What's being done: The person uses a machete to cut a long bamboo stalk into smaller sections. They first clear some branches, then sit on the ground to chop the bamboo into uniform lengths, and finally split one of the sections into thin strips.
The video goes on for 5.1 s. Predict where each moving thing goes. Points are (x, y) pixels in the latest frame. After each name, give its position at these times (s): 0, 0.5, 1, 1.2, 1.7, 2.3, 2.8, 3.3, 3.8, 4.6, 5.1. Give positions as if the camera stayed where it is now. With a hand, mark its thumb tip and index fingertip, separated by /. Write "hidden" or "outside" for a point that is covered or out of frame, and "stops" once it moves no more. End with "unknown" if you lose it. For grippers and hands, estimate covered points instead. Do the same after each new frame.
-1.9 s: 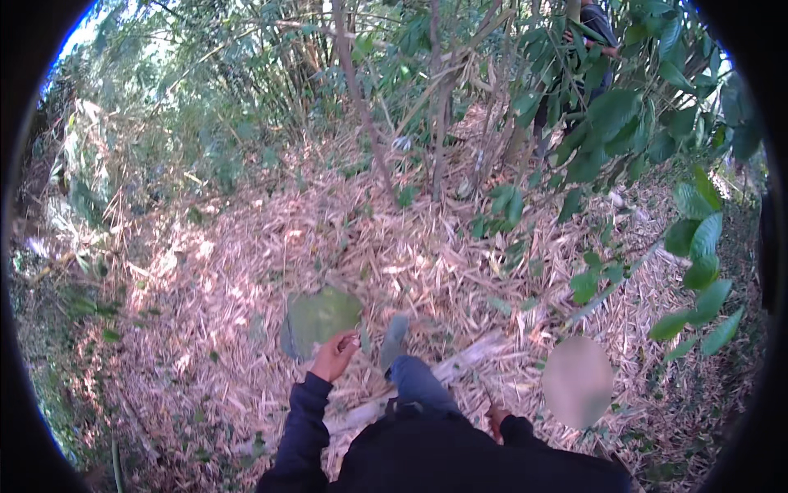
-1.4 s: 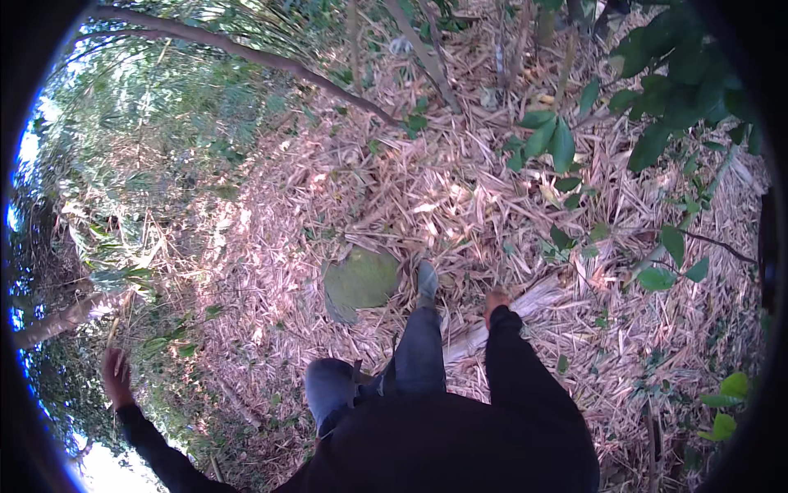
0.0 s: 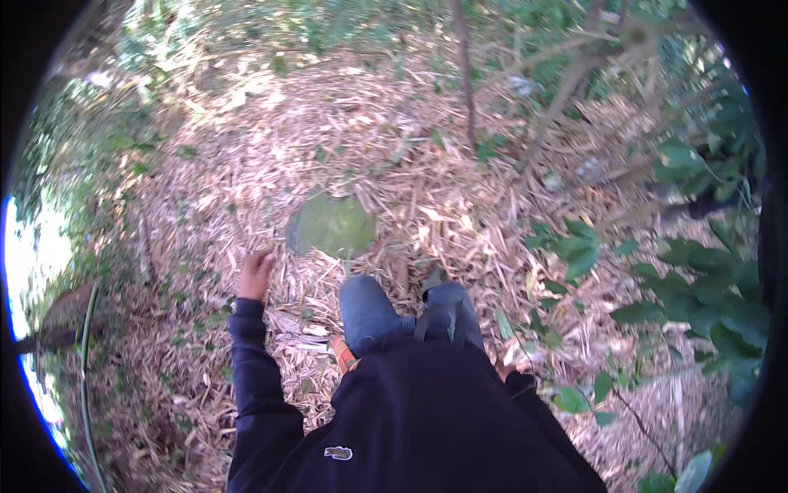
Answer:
machete with orange handle: hidden (514, 333) (504, 332) (500, 332) (489, 331) (566, 293) (652, 96) (643, 95) (661, 119) (636, 194) (612, 246)
thin yellow-green bamboo stalk: (573, 52) (573, 52) (651, 46) (637, 41) outside outside hidden hidden hidden (589, 29) (540, 44)
left hand: (274, 253)/(274, 246) (528, 67)/(522, 57) (553, 58)/(542, 49) (547, 42)/(536, 35) outside outside outside outside unknown
right hand: (491, 354)/(492, 366) (507, 333)/(500, 345) (489, 350)/(480, 359) (480, 356)/(472, 365) (476, 341)/(469, 349) (521, 319)/(534, 323) (618, 110)/(627, 114) (608, 107)/(617, 115) (630, 140)/(639, 150) (595, 209)/(598, 218) (556, 264)/(568, 268)

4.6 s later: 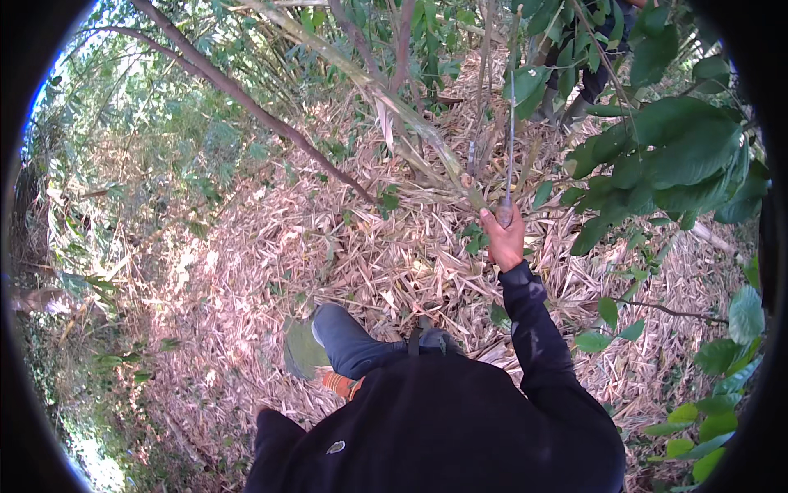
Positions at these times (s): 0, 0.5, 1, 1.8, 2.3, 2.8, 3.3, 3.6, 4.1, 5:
machete with orange handle: (510, 166) (517, 229) (536, 402) (557, 468) (592, 492) (685, 469) (650, 424) (718, 372) (724, 323) (748, 257)
thin yellow-green bamboo stalk: (363, 81) (332, 136) (404, 308) (527, 486) (681, 430) hidden hidden hidden (759, 240) (744, 161)
left hand: (260, 404)/(248, 404) (231, 352)/(232, 348) (268, 374)/(285, 335) outside unknown
right hand: (483, 211)/(493, 214) (480, 281)/(496, 273) (493, 427)/(508, 423) outside/(538, 491) outside (665, 488)/(665, 486) (657, 413)/(653, 414) (712, 381)/(709, 386) (722, 322)/(719, 324) (746, 264)/(747, 267)

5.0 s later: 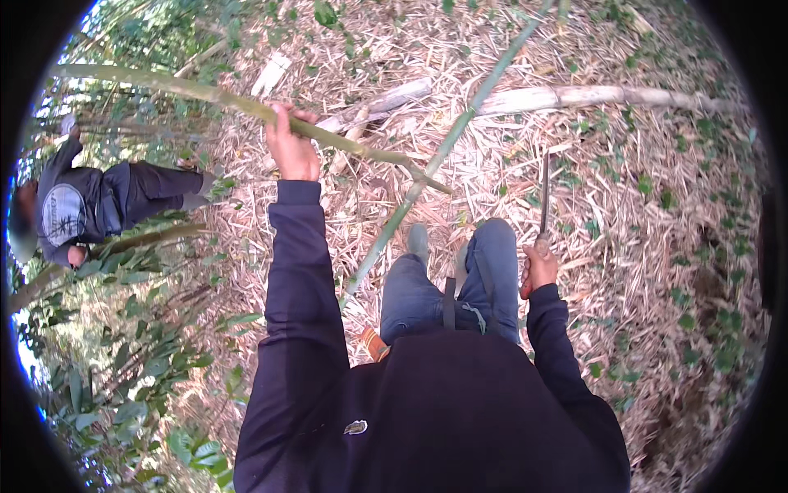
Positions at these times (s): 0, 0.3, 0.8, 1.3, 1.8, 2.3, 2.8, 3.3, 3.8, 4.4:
machete with orange handle: (544, 216) (514, 141) (547, 119) (582, 183) (489, 179) (418, 198) (425, 194) (433, 190) (430, 190) (439, 181)
thin yellow-green bamboo stalk: (252, 108) (279, 125) (316, 233) (333, 324) (349, 299) (357, 287) (359, 289) (345, 281) (335, 280) (338, 275)
left hand: (271, 108)/(288, 109) (293, 116)/(303, 117) (318, 215)/(320, 211) (338, 306)/(342, 298) (361, 276)/(363, 276) (359, 281)/(355, 280) (361, 278)/(359, 285) (351, 265)/(345, 274) (342, 262)/(341, 273) (338, 264)/(337, 277)
right hand: (525, 245)/(531, 251) (518, 175)/(526, 179) (554, 145)/(561, 147) (584, 211)/(590, 215) (502, 205)/(510, 204) (433, 215)/(437, 213) (435, 209)/(437, 208) (436, 199)/(441, 201) (434, 198)/(437, 198) (439, 185)/(442, 189)

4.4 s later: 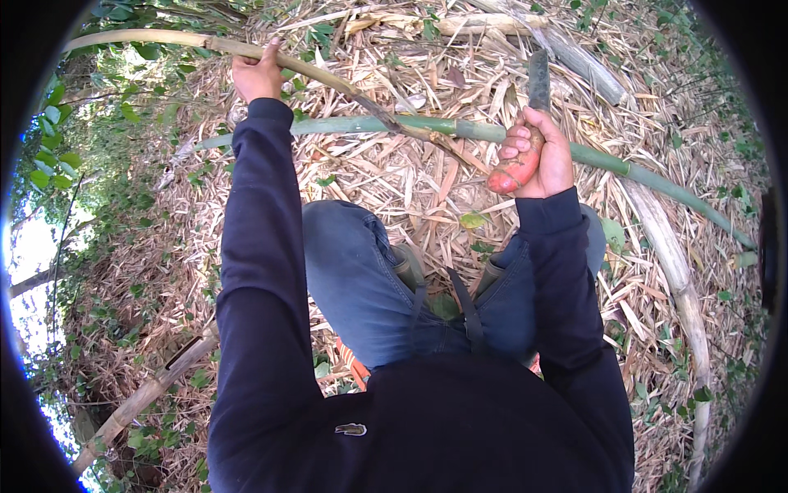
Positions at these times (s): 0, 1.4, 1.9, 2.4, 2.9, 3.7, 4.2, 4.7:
thin yellow-green bamboo stalk: (261, 53) (217, 81) (218, 66) (233, 57) (260, 33) (265, 24) (280, 6) outside
left hand: (279, 40)/(260, 57) (263, 72)/(255, 88) (273, 65)/(267, 78) (276, 56)/(274, 62) (282, 38)/(288, 35) (287, 32)/(293, 21) (302, 16)/(310, 6) (292, 12)/(310, 1)

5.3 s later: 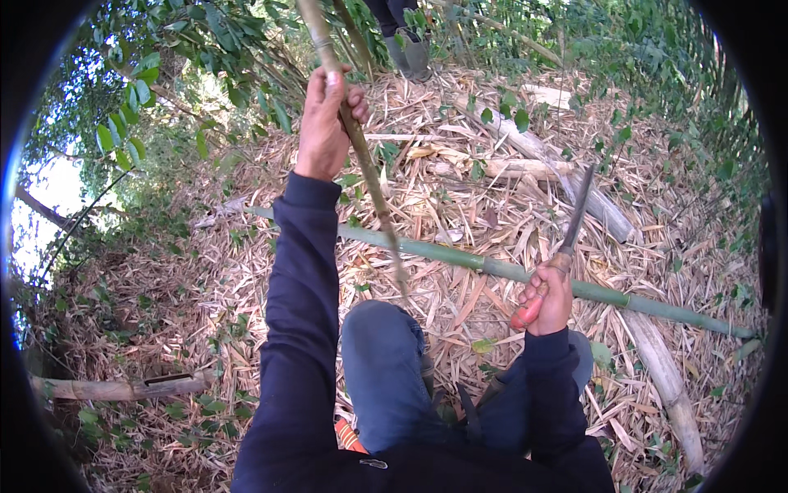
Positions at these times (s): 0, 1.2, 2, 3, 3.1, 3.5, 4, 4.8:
machete with orange handle: (569, 240) (423, 273) (416, 284) (406, 276) (405, 276) (407, 282) (401, 283) (434, 269)
thin yellow-green bamboo stalk: (339, 92) (449, 250) (433, 255) (429, 253) (428, 254) (428, 258) (413, 253) (455, 247)
left hand: (341, 83)/(353, 79) (428, 277)/(434, 285) (420, 285)/(424, 294) (414, 276)/(417, 290) (414, 276)/(417, 290) (414, 282)/(417, 295) (403, 291)/(407, 289) (435, 270)/(438, 271)
right hand: (545, 267)/(545, 268) (471, 300)/(477, 291) (469, 298)/(474, 292) (458, 299)/(462, 293) (457, 300)/(462, 293) (462, 298)/(464, 293) (450, 304)/(454, 291) (477, 299)/(479, 296)

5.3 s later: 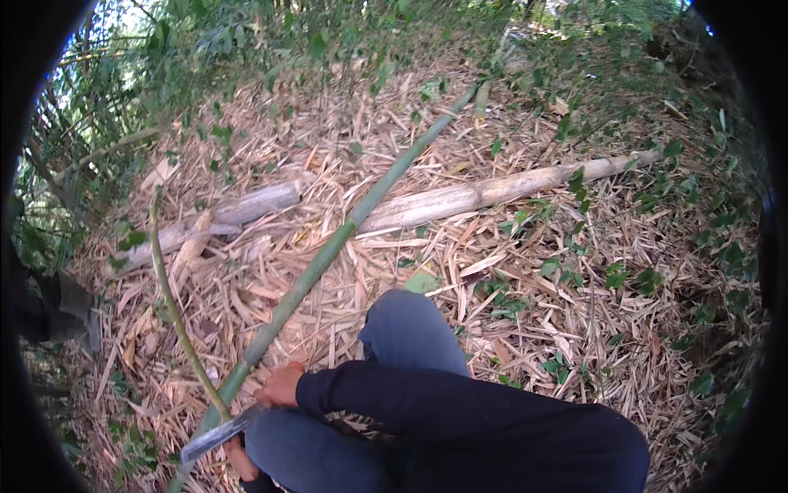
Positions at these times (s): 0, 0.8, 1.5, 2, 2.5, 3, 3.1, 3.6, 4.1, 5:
machete with orange handle: (227, 430) (222, 435) (229, 429) (233, 438) (229, 434) (225, 430) (235, 413) (238, 419) (239, 433) (232, 426)
thin yellow-green bamboo stalk: (214, 397) (209, 397) (208, 392) (205, 404) (185, 339) (216, 363) (222, 367) (225, 387) (225, 407) (221, 395)
left hand: (231, 429)/(233, 421) (230, 389)/(238, 387) (235, 376)/(243, 374) (239, 373)/(246, 371) (247, 349)/(253, 348) (235, 407)/(241, 404) (240, 424)/(246, 421) (240, 418)/(253, 423) (239, 432)/(253, 439) (235, 424)/(246, 422)

